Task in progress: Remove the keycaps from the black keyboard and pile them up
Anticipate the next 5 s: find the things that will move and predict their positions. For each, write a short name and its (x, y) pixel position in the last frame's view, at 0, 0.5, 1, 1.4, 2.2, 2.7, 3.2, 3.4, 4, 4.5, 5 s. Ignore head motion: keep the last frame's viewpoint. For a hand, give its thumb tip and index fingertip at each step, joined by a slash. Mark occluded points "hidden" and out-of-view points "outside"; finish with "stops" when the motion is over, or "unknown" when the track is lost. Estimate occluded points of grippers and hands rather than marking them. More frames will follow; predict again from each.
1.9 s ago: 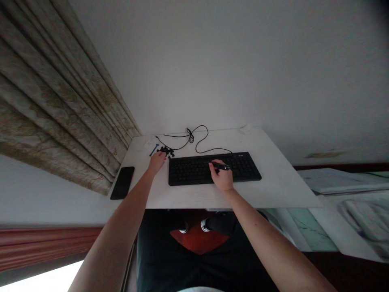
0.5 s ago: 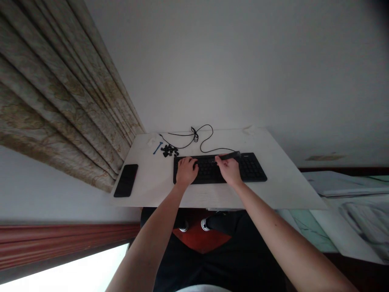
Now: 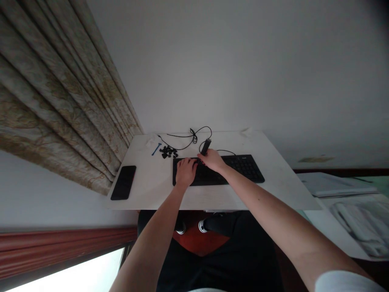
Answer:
black keycap puller: (205, 148) (203, 148) (204, 152) (204, 152) (207, 148) (201, 150) (204, 154) (204, 154) (204, 151) (224, 145) (237, 166)
right hand: (198, 155)/(201, 159) (197, 156)/(200, 160) (197, 159)/(198, 161) (197, 158)/(199, 162) (198, 155)/(201, 159) (196, 156)/(198, 160) (197, 159)/(197, 161) (198, 159)/(198, 161) (196, 155)/(197, 158) (212, 149)/(212, 153) (227, 164)/(226, 166)

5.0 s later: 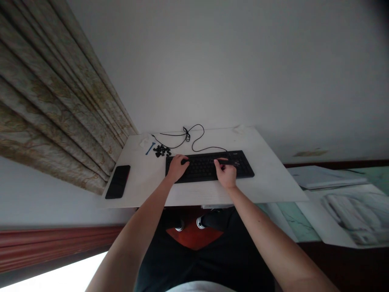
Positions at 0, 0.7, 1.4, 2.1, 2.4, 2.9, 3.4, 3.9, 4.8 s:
black keycap puller: (226, 162) (227, 163) (227, 163) (227, 162) (227, 162) (214, 147) (199, 146) (197, 147) (197, 150)
left hand: (188, 162)/(188, 160) (186, 155)/(189, 151) (168, 155)/(171, 153) (189, 162)/(191, 160) (192, 163)/(193, 160) stops
right hand: (216, 161)/(217, 162) (217, 160)/(217, 162) (217, 161)/(217, 162) (217, 160)/(218, 162) (216, 160)/(218, 162) (200, 150)/(205, 151) (192, 152)/(196, 153) (192, 154)/(194, 155) (191, 157)/(192, 157)

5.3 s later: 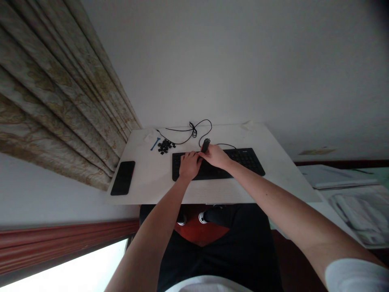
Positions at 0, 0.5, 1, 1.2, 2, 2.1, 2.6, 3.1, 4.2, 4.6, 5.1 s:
black keycap puller: (205, 147) (211, 132) (242, 161) (242, 160) (240, 160) (241, 160) (241, 160) (241, 158) (209, 144) (210, 148) (208, 144)
left hand: (201, 159)/(199, 157) (201, 160)/(200, 157) (202, 160)/(201, 157) (199, 157)/(199, 157) (168, 150)/(168, 152) (168, 148)/(169, 150) (203, 160)/(203, 157) stops
right hand: (200, 155)/(201, 154) (202, 142)/(204, 143) (231, 158)/(232, 160) (231, 158)/(232, 160) (230, 158)/(230, 159) (230, 158)/(230, 159) (230, 157)/(230, 160) (229, 155)/(229, 159) (203, 152)/(205, 153) stops

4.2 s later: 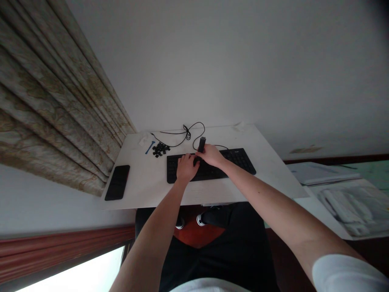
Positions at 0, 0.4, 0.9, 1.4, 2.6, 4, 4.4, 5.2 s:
black keycap puller: (201, 146) (202, 150) (201, 146) (201, 147) (232, 158) (232, 159) (232, 159) (211, 144)
left hand: (198, 162)/(196, 158) (199, 161)/(195, 158) (199, 160)/(196, 157) (199, 160)/(197, 157) (192, 156)/(194, 155) (174, 155)/(177, 153) (198, 160)/(198, 157) (201, 162)/(199, 158)
right hand: (196, 154)/(198, 155) (196, 156)/(197, 156) (196, 153)/(197, 156) (195, 153)/(196, 155) (222, 157)/(222, 160) (221, 157)/(223, 160) (221, 157)/(223, 160) (203, 150)/(207, 153)

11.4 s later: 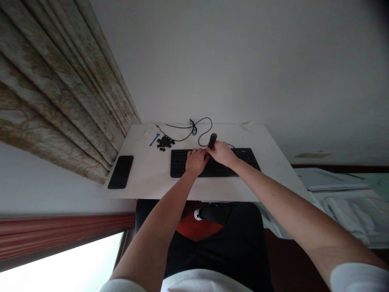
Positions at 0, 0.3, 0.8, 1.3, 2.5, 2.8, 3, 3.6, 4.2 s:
black keycap puller: (211, 142) (215, 121) (221, 139) (216, 143) (243, 148) (245, 159) stops
left hand: (208, 157)/(207, 155) (209, 157)/(207, 155) (207, 156)/(206, 152) (208, 157)/(206, 155) (203, 152)/(204, 149) (200, 151)/(202, 147) (195, 145)/(197, 144) (174, 145)/(172, 150) (174, 140)/(175, 140)
right hand: (207, 145)/(207, 147) (207, 131)/(209, 132) (212, 146)/(213, 149) (209, 149)/(208, 152) (230, 147)/(231, 150) (235, 155)/(235, 156) stops

